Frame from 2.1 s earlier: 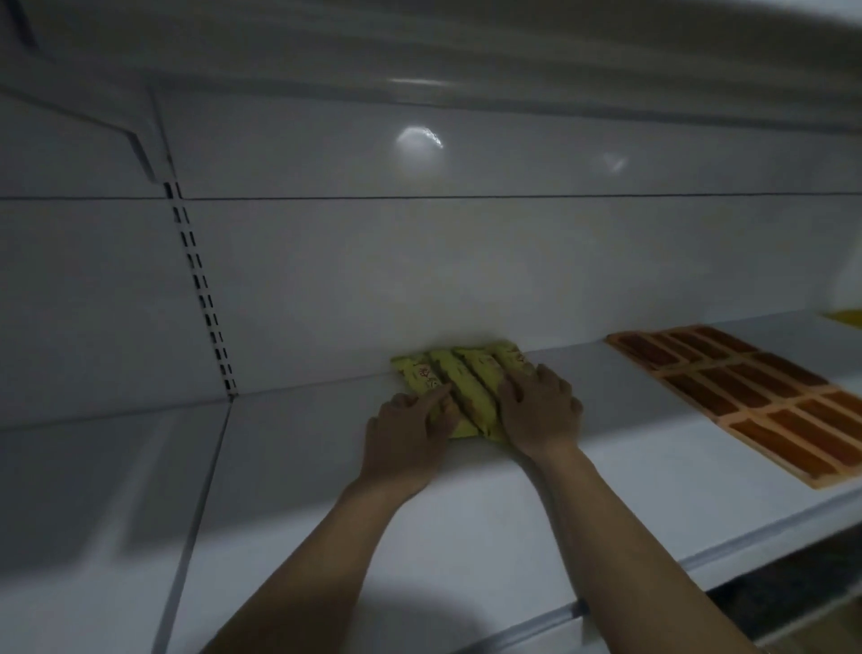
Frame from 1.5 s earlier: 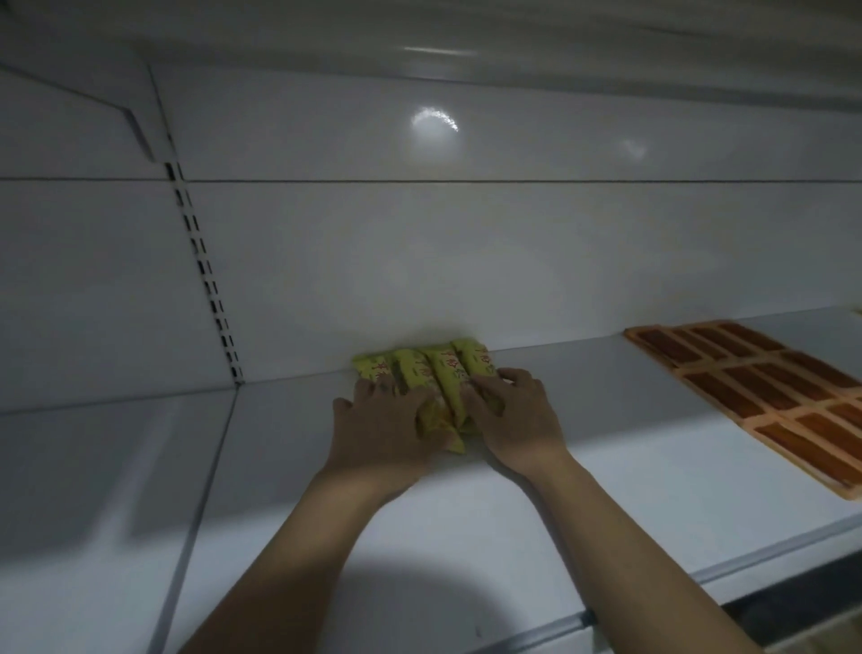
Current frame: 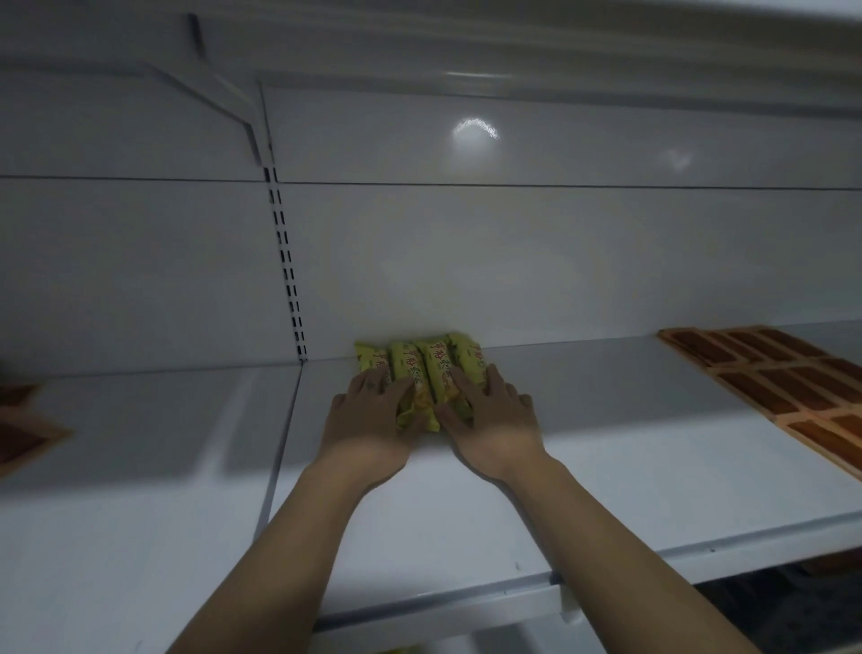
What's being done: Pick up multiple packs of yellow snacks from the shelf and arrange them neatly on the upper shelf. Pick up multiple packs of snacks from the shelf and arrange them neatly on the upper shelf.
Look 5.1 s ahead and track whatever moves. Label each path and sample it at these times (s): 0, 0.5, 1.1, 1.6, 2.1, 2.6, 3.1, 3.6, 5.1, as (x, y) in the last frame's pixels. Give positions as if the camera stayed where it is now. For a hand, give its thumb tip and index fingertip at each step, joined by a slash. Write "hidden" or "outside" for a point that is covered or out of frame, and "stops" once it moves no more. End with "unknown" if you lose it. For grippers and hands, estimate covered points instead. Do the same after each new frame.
row of yellow-green snack packs: (422, 378) (365, 376) (358, 379) (349, 376) stops
orange snack packet: hidden hidden hidden hidden outside outside (10, 453) (13, 456) outside
left hand: (422, 408)/(412, 369) (371, 417)/(350, 376) (336, 414)/(317, 366) (28, 473)/(4, 409) outside outside outside outside outside
right hand: (442, 405)/(452, 366) (375, 400)/(388, 366) (350, 393)/(376, 347) (44, 441)/(85, 354) outside outside/(21, 460) outside/(34, 444) outside/(41, 448) outside

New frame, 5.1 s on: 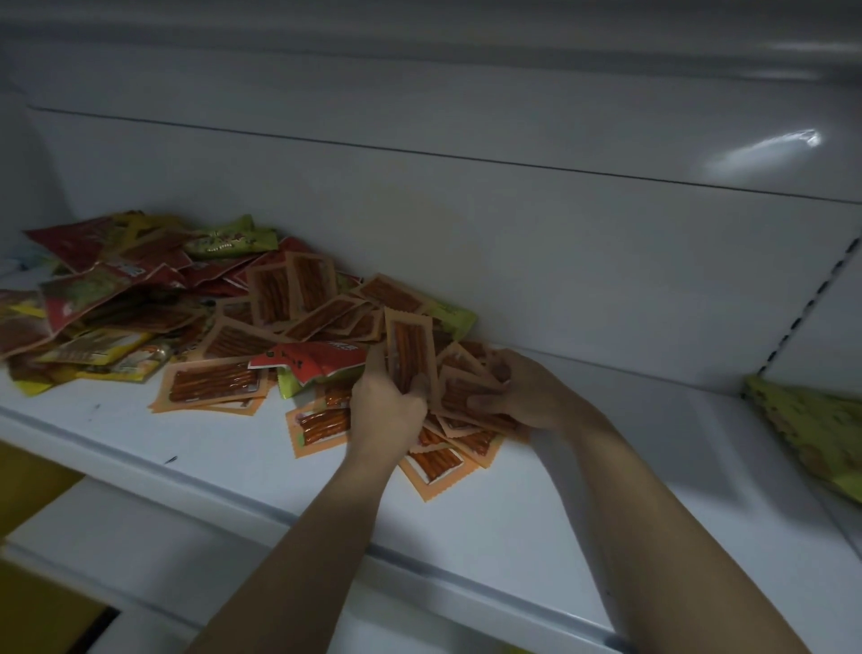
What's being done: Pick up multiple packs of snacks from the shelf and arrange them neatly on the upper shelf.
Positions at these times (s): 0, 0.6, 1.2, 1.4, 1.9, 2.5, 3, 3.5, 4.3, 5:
stack of orange snack packets: (409, 353) (424, 352) (396, 344) (392, 345) (381, 383) (369, 413) (394, 409) (442, 390) (424, 373) (486, 337)
small bunch of orange snack packets: hidden hidden (464, 392) (464, 390) (505, 358) (464, 405) (492, 400) (494, 404) (521, 362) (509, 339)
orange snack packet: (474, 401) (478, 355) hidden hidden hidden hidden hidden hidden hidden hidden
left hand: (422, 373)/(404, 344) (427, 367)/(422, 342) (410, 353)/(398, 331) (405, 351)/(392, 329) (391, 379)/(385, 370) (376, 410)/(365, 413) (399, 404)/(404, 417) (458, 383)/(448, 376) (446, 370)/(433, 358) (490, 330)/(472, 297)
right hand: (464, 409)/(476, 374) (473, 343)/(476, 354) (438, 395)/(453, 368) (459, 417)/(471, 404) (492, 362)/(507, 377) (444, 423)/(451, 402) (464, 393)/(488, 406) (461, 410)/(459, 393) (517, 346)/(496, 344) (479, 353)/(543, 282)

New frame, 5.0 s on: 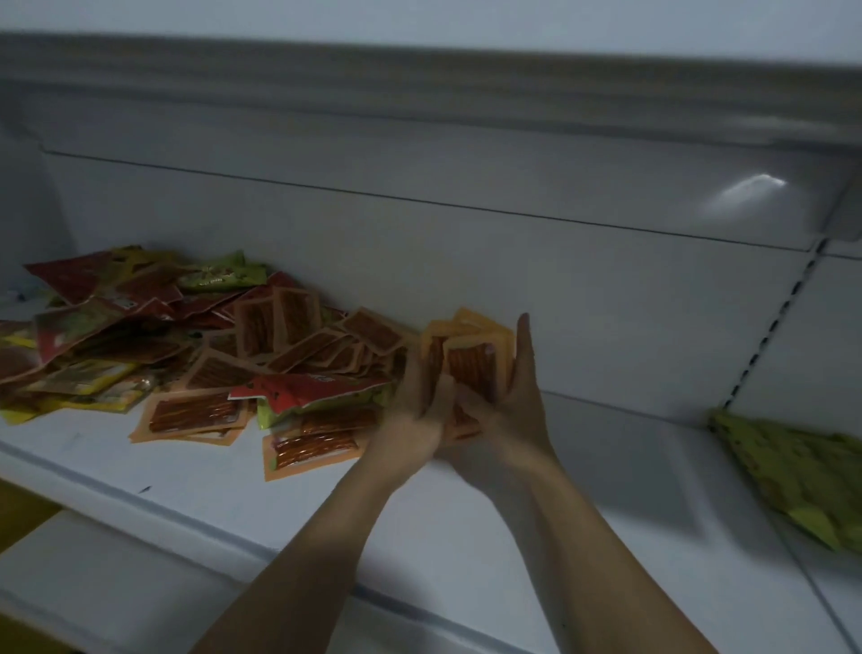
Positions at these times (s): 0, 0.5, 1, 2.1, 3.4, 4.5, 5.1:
stack of orange snack packets: (458, 371) (457, 408) (454, 406) (483, 417) outside hidden hidden
small bunch of orange snack packets: (475, 373) (466, 418) (462, 411) (512, 412) outside hidden hidden
left hand: (455, 365)/(442, 333) (472, 447)/(446, 376) (455, 452)/(450, 396) (505, 422)/(484, 398) outside unknown
right hand: (448, 386)/(509, 319) (447, 427)/(450, 387) (445, 437)/(448, 365) (510, 404)/(514, 403) outside unknown

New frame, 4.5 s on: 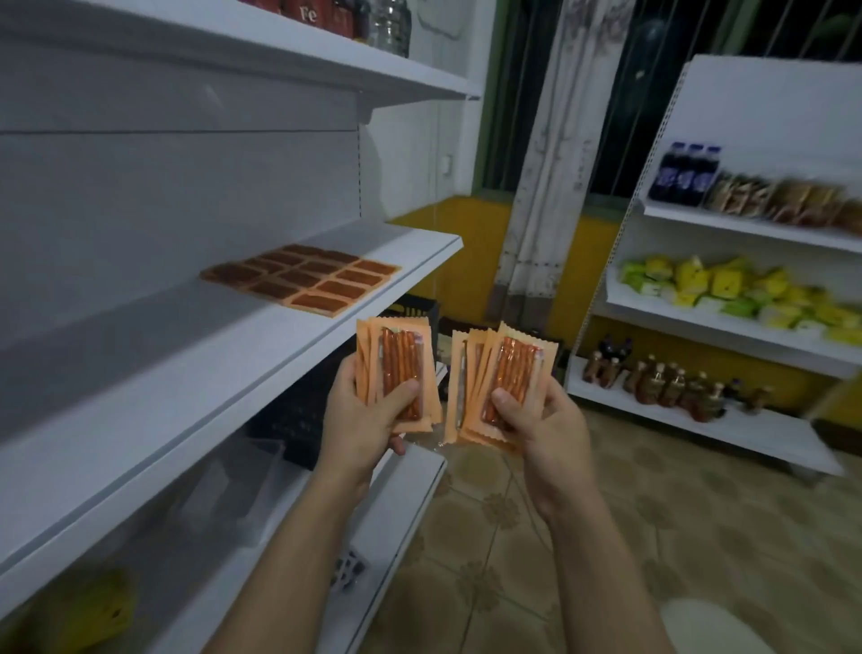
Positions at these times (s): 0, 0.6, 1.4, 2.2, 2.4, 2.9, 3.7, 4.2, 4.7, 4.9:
stack of orange snack packets: (399, 373) (405, 274) (301, 241) (251, 256) (253, 255) (246, 230) (252, 241) (271, 221) (273, 229) (280, 230)
small bunch of orange snack packets: (501, 384) (454, 274) hidden hidden hidden hidden hidden hidden hidden hidden
orange snack packet: hidden hidden (318, 238) (263, 261) (256, 270) hidden hidden hidden hidden hidden
orange snack packet: hidden hidden hidden hidden hidden (214, 271) (255, 291) (245, 294) (235, 297) (235, 297)
orange snack packet: hidden hidden hidden hidden hidden hidden hidden (267, 223) (303, 226) (299, 242)
left hand: (417, 382)/(397, 357) (416, 272)/(402, 255) (323, 237)/(312, 236) (259, 249)/(250, 254) (262, 246)/(249, 253) (262, 214)/(258, 220) (267, 235)/(254, 241) (285, 213)/(280, 209) (289, 230)/(275, 226) (296, 231)/(281, 226)
right hand: (494, 393)/(498, 372) (445, 275)/(449, 266) (324, 235)/(321, 228) (274, 251)/(281, 242) (271, 258)/(280, 258) (265, 228)/(263, 223) (284, 252)/(291, 248) (278, 224)/(273, 221) (301, 230)/(311, 225) (299, 237)/(304, 228)

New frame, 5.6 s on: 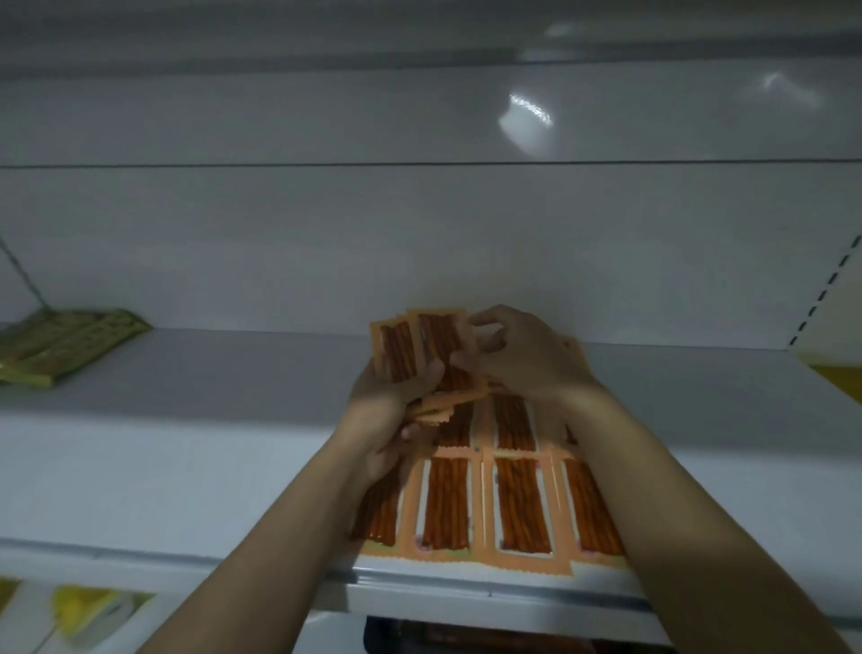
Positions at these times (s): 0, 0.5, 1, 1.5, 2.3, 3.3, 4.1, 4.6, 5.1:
stack of orange snack packets: (411, 361) (323, 366) (313, 379) (314, 375) (341, 375) (380, 391) (405, 382) (413, 392) (442, 383)
orange snack packet: (447, 351) (424, 357) (391, 405) hidden hidden hidden hidden hidden hidden
orange snack packet: hidden hidden hidden (354, 359) (457, 395) hidden hidden hidden hidden
orange snack packet: hidden hidden hidden hidden hidden (424, 392) (525, 393) (514, 412) hidden
left hand: (445, 360)/(443, 353) (338, 372)/(346, 359) (326, 386)/(322, 376) (321, 351)/(353, 378) (353, 380)/(351, 365) (410, 408)/(388, 370) (419, 399)/(399, 366) (430, 405)/(407, 379) (468, 379)/(475, 368)
right hand: (445, 355)/(462, 326) (442, 359)/(444, 359) (409, 397)/(429, 388) (341, 367)/(355, 357) (451, 391)/(467, 371) (423, 395)/(417, 384) (533, 386)/(531, 371) (530, 401)/(522, 402) (491, 390)/(510, 349)

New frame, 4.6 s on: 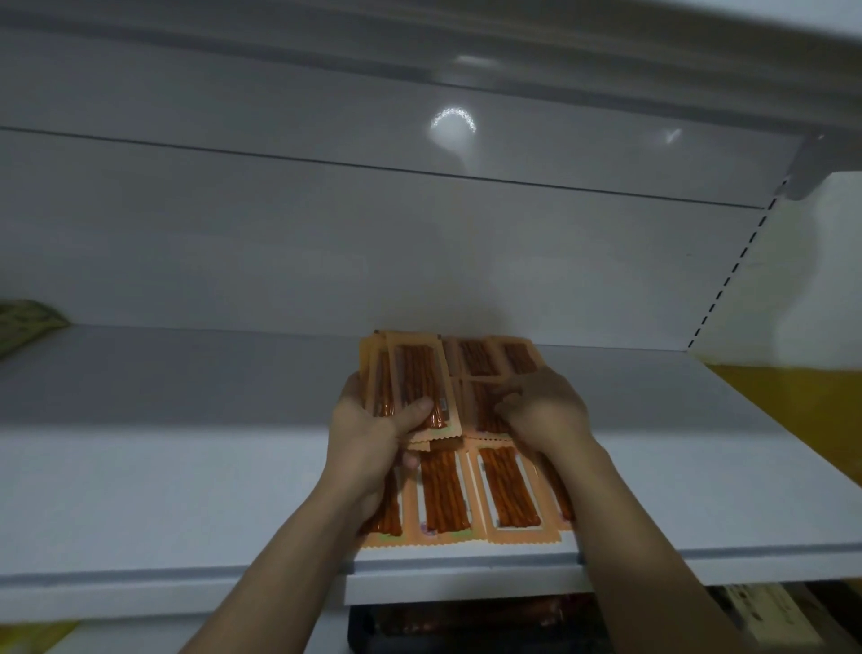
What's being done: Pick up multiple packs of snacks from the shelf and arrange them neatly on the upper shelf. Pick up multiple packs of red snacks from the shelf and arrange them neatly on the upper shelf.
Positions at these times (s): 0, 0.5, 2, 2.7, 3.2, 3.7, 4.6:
stack of orange snack packets: (411, 387) (450, 379) (403, 407) (349, 500) (365, 504) (394, 507) (315, 560)
orange snack packet: hidden (476, 373) (547, 407) (547, 407) (547, 407) (547, 407) hidden
orange snack packet: hidden hidden (452, 392) (439, 475) (443, 485) (446, 486) hidden
left hand: (430, 399)/(403, 376) (470, 373)/(470, 364) (407, 396)/(423, 393) (387, 471)/(355, 442) (383, 506)/(393, 479) (387, 506)/(390, 485) outside
right hand: (506, 395)/(496, 396) (486, 384)/(498, 347) (452, 398)/(465, 346) (437, 477)/(437, 434) (424, 492)/(426, 458) (434, 507)/(433, 486) outside

